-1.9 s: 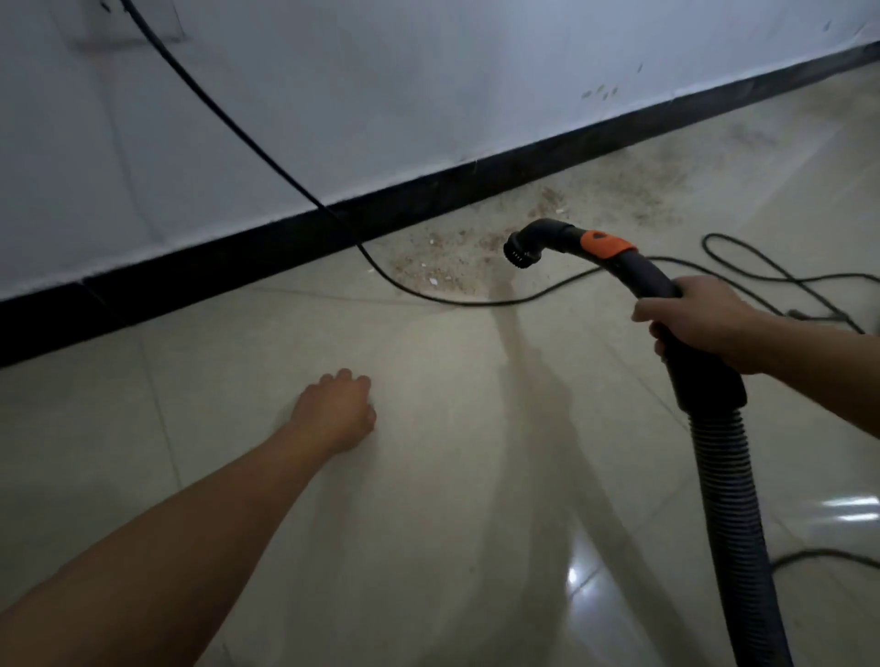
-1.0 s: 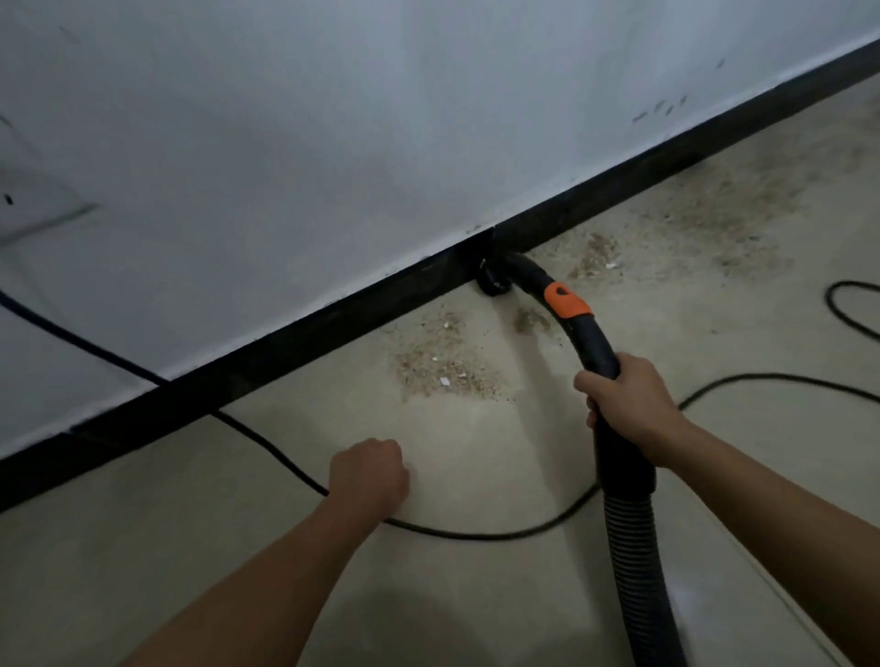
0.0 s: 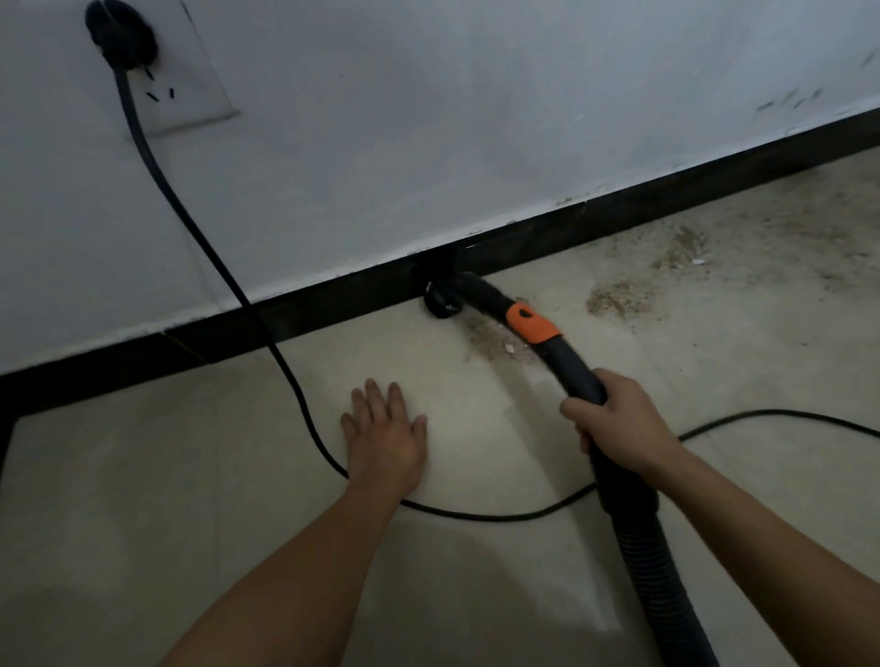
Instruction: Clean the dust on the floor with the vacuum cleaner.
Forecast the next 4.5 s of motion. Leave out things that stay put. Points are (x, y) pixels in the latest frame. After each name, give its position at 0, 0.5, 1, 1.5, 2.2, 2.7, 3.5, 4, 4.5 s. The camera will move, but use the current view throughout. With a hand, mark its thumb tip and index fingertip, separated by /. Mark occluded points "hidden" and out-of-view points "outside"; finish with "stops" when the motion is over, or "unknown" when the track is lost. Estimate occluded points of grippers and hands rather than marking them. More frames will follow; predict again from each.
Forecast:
black and orange vacuum hose handle with nozzle: (569, 369) (735, 344) (831, 468) (736, 440) (684, 365) (623, 353) (620, 389) (724, 340) (649, 405)
left hand: (418, 412)/(389, 380) (420, 406)/(390, 382) (444, 404)/(422, 378) (439, 419)/(420, 392) (439, 418)/(418, 387) (440, 417)/(419, 385) (435, 426)/(417, 390) (437, 425)/(419, 389) (448, 422)/(424, 393)
right hand: (564, 408)/(575, 405) (741, 396)/(749, 395) (837, 533)/(846, 524) (738, 493)/(741, 479) (673, 407)/(684, 396) (625, 396)/(631, 382) (623, 434)/(633, 420) (703, 381)/(718, 376) (645, 457)/(656, 437)

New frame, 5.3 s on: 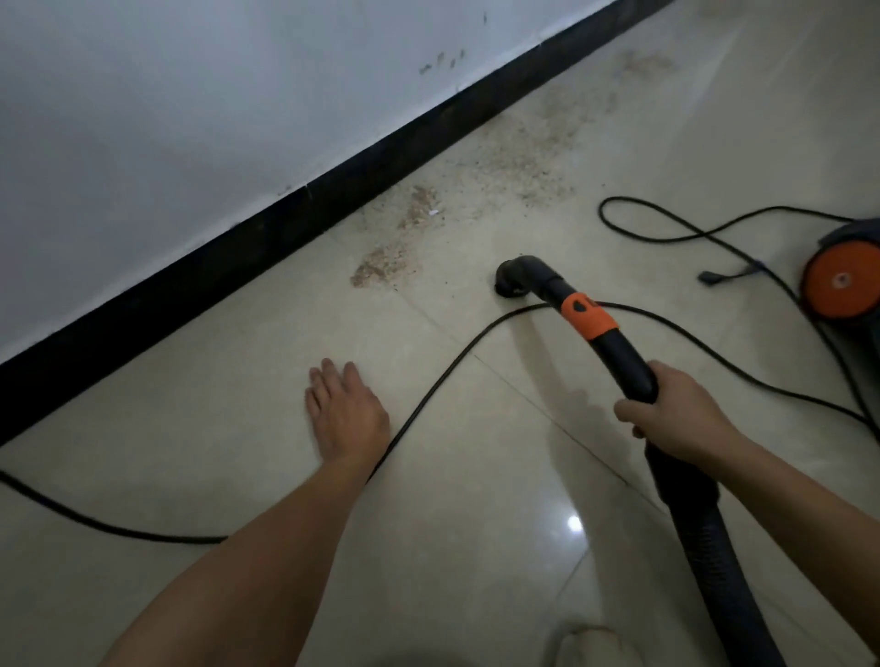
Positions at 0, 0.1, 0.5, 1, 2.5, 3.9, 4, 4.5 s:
black and orange vacuum hose handle with nozzle: (624, 362) (610, 338) (603, 321) (531, 207) (539, 178) (598, 231) (593, 245) (527, 228)
left hand: (359, 391)/(345, 365) (354, 396)/(343, 367) (337, 396)/(325, 366) (332, 329)/(314, 313) (330, 323)/(309, 310) stops
right hand: (613, 409)/(627, 393) (601, 383)/(611, 368) (588, 359)/(600, 352) (520, 241)/(528, 234) (535, 212)/(542, 202) (596, 268)/(603, 257) (594, 282)/(600, 270) (527, 261)/(532, 245)

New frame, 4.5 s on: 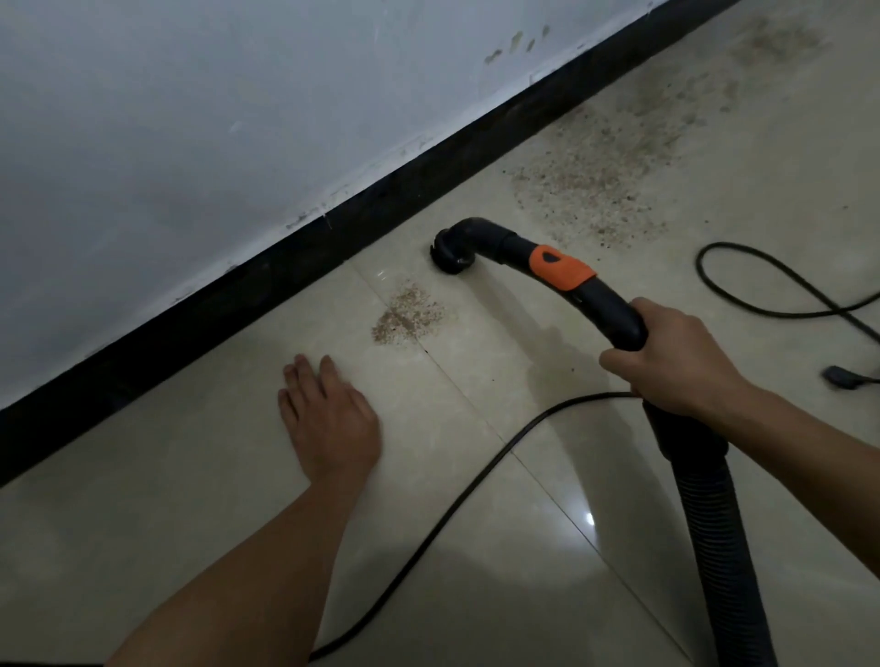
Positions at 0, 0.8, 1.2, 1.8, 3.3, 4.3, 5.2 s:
black and orange vacuum hose handle with nozzle: (610, 312) (647, 354) (626, 390) (568, 355) (526, 427) (531, 335) (820, 392)
left hand: (343, 392)/(320, 367) (341, 392)/(321, 367) (340, 395)/(320, 368) (340, 392)/(321, 365) (262, 454)/(246, 413) (331, 422)/(318, 393) (495, 369)/(485, 338)
right hand: (604, 356)/(615, 336) (645, 405)/(651, 387) (626, 438)/(639, 423) (573, 402)/(576, 383) (542, 472)/(546, 438) (527, 394)/(532, 384) (768, 414)/(782, 426)

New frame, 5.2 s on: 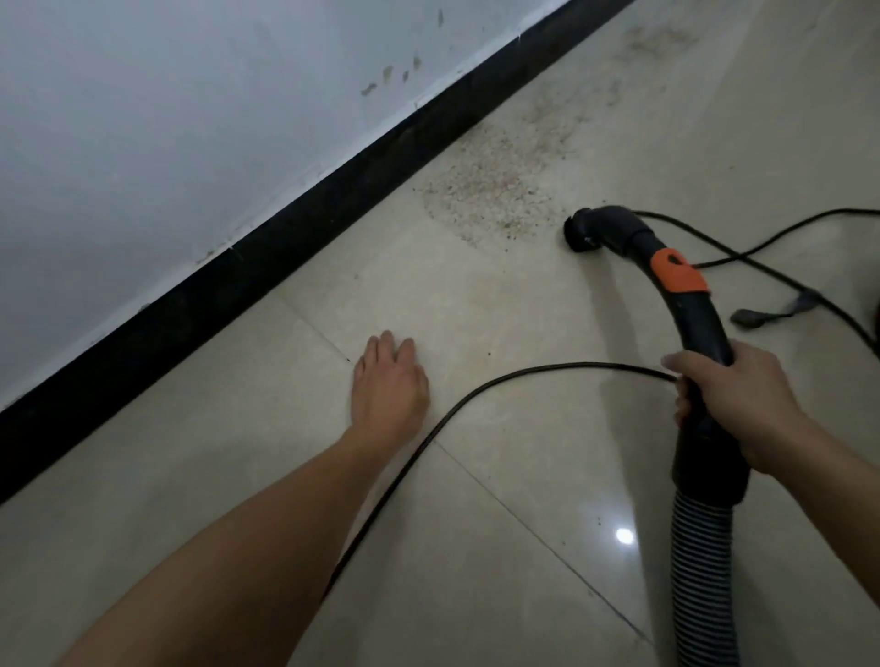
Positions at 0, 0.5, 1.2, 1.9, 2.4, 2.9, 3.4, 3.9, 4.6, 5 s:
black and orange vacuum hose handle with nozzle: (700, 326) (586, 195) (528, 179) (556, 157) (562, 166) (578, 190) (633, 190) (688, 223) (709, 305) (759, 252)
left hand: (413, 364)/(404, 338) (392, 310)/(367, 293) (392, 306)/(369, 299) (395, 310)/(369, 299) (394, 309)/(369, 299) (395, 313)/(369, 299) (395, 314)/(367, 295) (393, 313)/(367, 297) (394, 312)/(368, 293) (401, 308)/(385, 287)
right hand: (661, 357)/(677, 366) (559, 225)/(571, 226) (520, 213)/(529, 206) (550, 193)/(559, 187) (563, 201)/(571, 194) (579, 226)/(582, 211) (624, 232)/(633, 218) (676, 266)/(683, 250) (727, 358)/(717, 332) (737, 290)/(749, 280)

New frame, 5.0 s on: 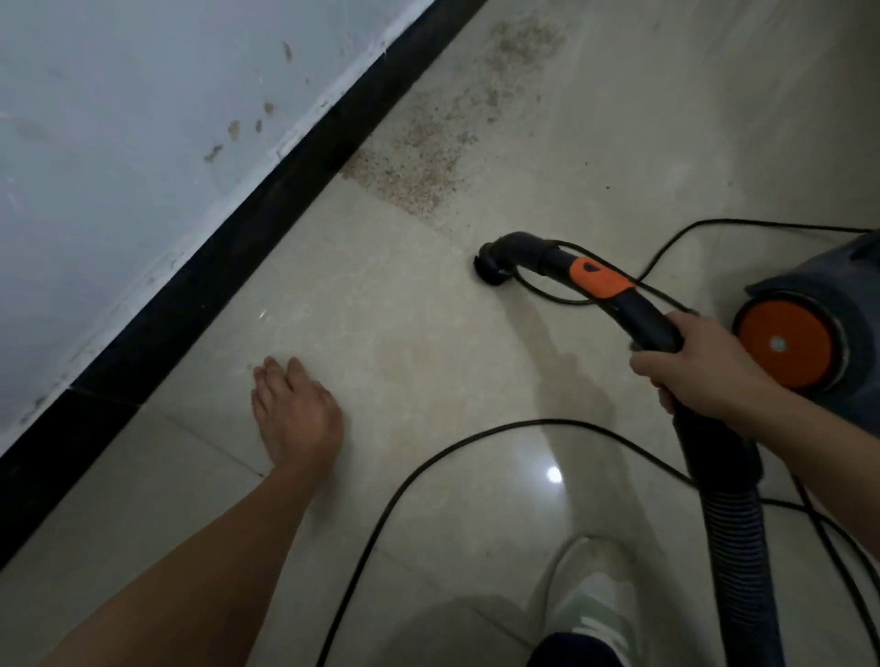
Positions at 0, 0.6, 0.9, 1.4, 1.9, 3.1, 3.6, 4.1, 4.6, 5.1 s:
black and orange vacuum hose handle with nozzle: (645, 320) (559, 186) (501, 135) (494, 145) (505, 138) (555, 194) (547, 212) (605, 254) (517, 169) (669, 207)
left hand: (309, 393)/(285, 370) (340, 293)/(308, 279) (341, 294)/(312, 287) (344, 291)/(315, 284) (346, 289)/(318, 286) (340, 314)/(315, 282) (344, 322)/(319, 292) (377, 308)/(357, 283) (378, 298)/(356, 273) (413, 210)/(389, 188)
right hand: (631, 358)/(640, 346) (546, 220)/(556, 214) (495, 171)/(503, 163) (492, 179)/(499, 171) (511, 170)/(515, 158) (560, 235)/(563, 223) (557, 253)/(561, 238) (609, 297)/(615, 280) (508, 206)/(522, 191) (641, 235)/(654, 237)

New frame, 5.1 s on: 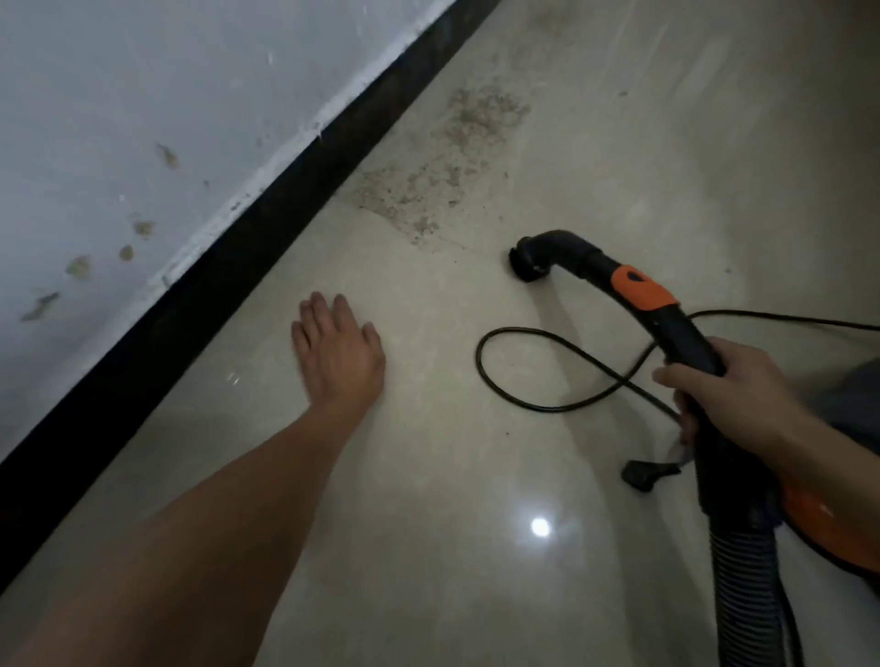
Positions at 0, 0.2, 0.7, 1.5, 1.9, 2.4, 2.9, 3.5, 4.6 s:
black and orange vacuum hose handle with nozzle: (685, 341) (673, 291) (510, 166) (483, 184) (536, 150) (529, 176) (557, 186) (635, 206) (751, 334)
left hand: (362, 328)/(332, 299) (364, 307)/(330, 282) (355, 298)/(323, 281) (356, 290)/(324, 282) (355, 292)/(324, 282) stops
right hand: (652, 374)/(669, 376) (640, 321)/(655, 324) (492, 196)/(500, 192) (474, 219)/(480, 216) (523, 184)/(530, 182) (527, 210)/(532, 203) (557, 225)/(559, 214) (625, 246)/(629, 236) (723, 376)/(726, 368)

